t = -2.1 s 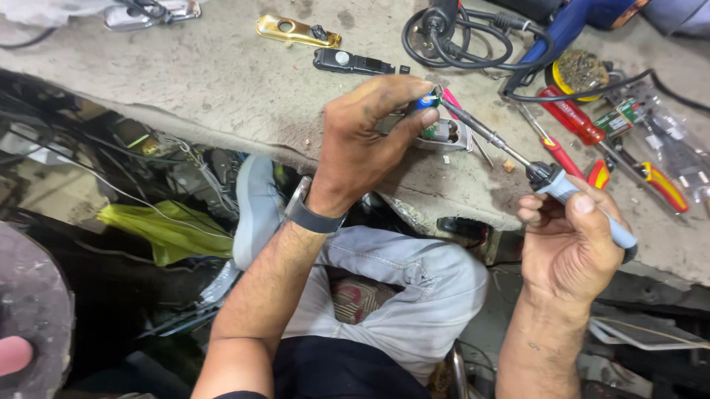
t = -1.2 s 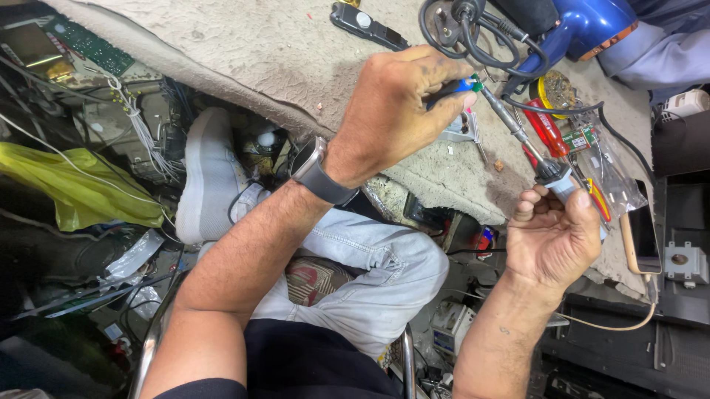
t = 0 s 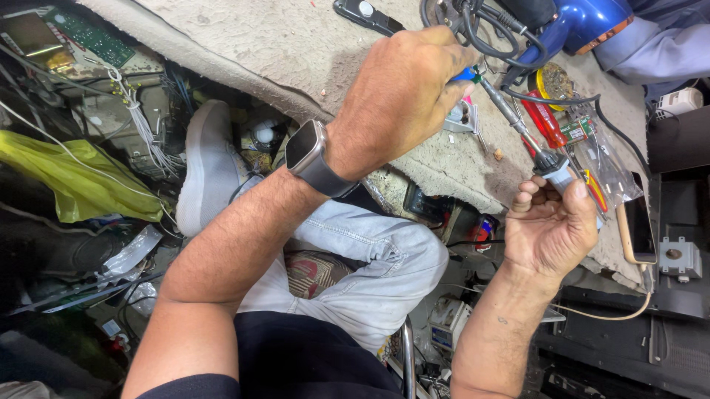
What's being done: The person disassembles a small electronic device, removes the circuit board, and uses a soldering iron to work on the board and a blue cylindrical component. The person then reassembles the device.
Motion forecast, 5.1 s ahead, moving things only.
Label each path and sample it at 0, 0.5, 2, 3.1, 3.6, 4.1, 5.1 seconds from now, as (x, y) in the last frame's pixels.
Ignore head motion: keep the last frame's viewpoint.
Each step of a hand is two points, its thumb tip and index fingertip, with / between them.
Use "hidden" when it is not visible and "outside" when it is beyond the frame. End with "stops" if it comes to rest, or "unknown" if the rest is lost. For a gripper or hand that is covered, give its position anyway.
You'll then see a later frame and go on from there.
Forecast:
grey-handled soldering iron: (547, 162) (545, 162) (547, 158) (579, 214) outside (558, 319) hidden
green circuit board with blue battery: (465, 74) hidden (417, 73) (450, 69) (382, 65) (431, 65) (469, 109)
silver hair trimmer body: (458, 117) (458, 117) (458, 117) (458, 117) (458, 117) (458, 117) (442, 112)
left hand: (462, 89)/(476, 56) (450, 75)/(499, 42) (419, 91)/(428, 56) (447, 89)/(472, 26) (375, 93)/(389, 54) (417, 86)/(425, 58) (404, 130)/(428, 52)
right hand: (583, 184)/(565, 170) (581, 185)/(563, 170) (533, 201)/(550, 172) (562, 255)/(576, 242) outside (594, 344)/(563, 320) (474, 115)/(472, 100)

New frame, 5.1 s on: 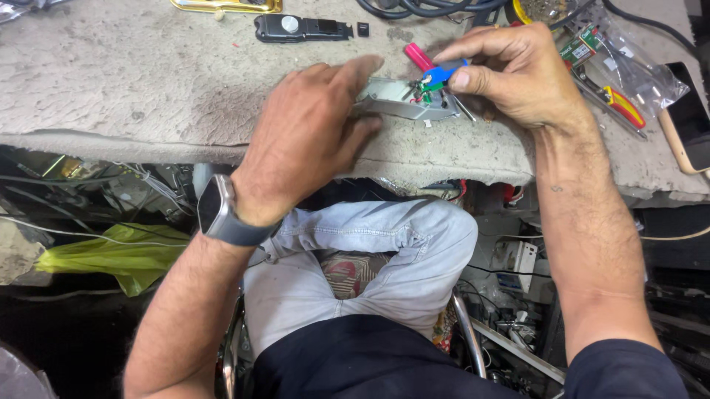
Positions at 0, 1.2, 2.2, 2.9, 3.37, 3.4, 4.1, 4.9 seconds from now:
green circuit board with blue battery: (440, 76) (434, 91) (434, 86) (436, 85) (431, 90) (432, 90) (430, 88) (418, 71)
silver hair trimmer body: (405, 101) (414, 120) (400, 130) (409, 122) (405, 117) (405, 117) (405, 112) (409, 112)
left hand: (376, 129)/(369, 43) (404, 117)/(404, 102) (401, 108)/(402, 100) (412, 107)/(413, 96) (392, 113)/(398, 93) (391, 111)/(398, 92) (393, 105)/(399, 86) (401, 85)/(401, 22)
right hand: (447, 82)/(441, 65) (441, 101)/(439, 76) (440, 91)/(436, 71) (446, 97)/(437, 72) (440, 100)/(436, 76) (440, 99)/(436, 75) (439, 98)/(437, 69) (413, 89)/(418, 42)

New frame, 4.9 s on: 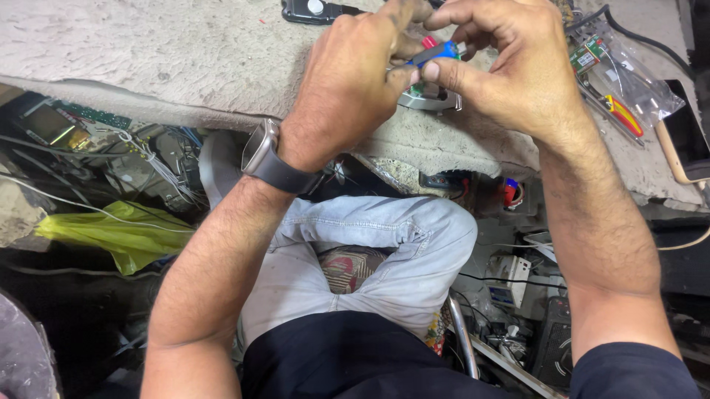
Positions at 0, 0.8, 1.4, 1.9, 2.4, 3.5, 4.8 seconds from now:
grey-handled soldering iron: (629, 234) (629, 234) (629, 234) (609, 242) (596, 247) (516, 103) (516, 103)
green circuit board with blue battery: (435, 55) (414, 57) (380, 50) (367, 32) (376, 29) (387, 29) (387, 30)
silver hair trimmer body: (423, 98) (423, 98) (423, 98) (406, 93) (410, 92) stops
left hand: (417, 70)/(423, 7) (404, 76)/(404, 10) (395, 69)/(383, 9) (380, 47)/outside (387, 44)/outside (395, 39)/(360, 11) (394, 39)/(359, 10)
right hand: (429, 73)/(437, 27) (430, 65)/(435, 31) (507, 155)/(529, 128) (616, 245)/(603, 238) (599, 283)/(599, 279) (525, 123)/(543, 105) (526, 123)/(546, 98)

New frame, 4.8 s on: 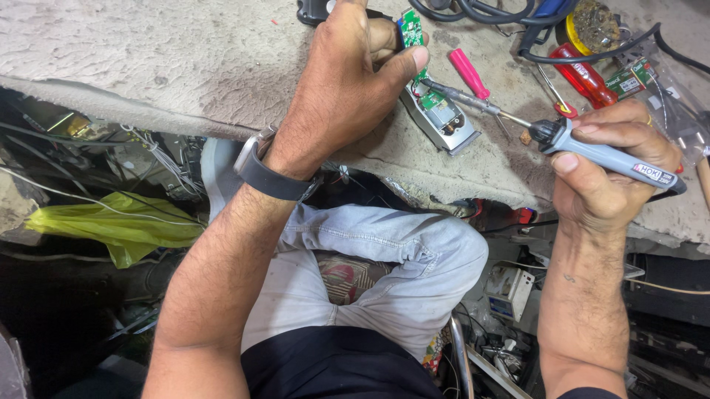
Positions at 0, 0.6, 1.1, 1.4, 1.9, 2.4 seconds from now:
left hand: (420, 52)/(384, 17) (420, 50)/(378, 28) (417, 47)/(381, 23) (422, 47)/(379, 25) (423, 45)/(381, 39) (424, 45)/(384, 48)

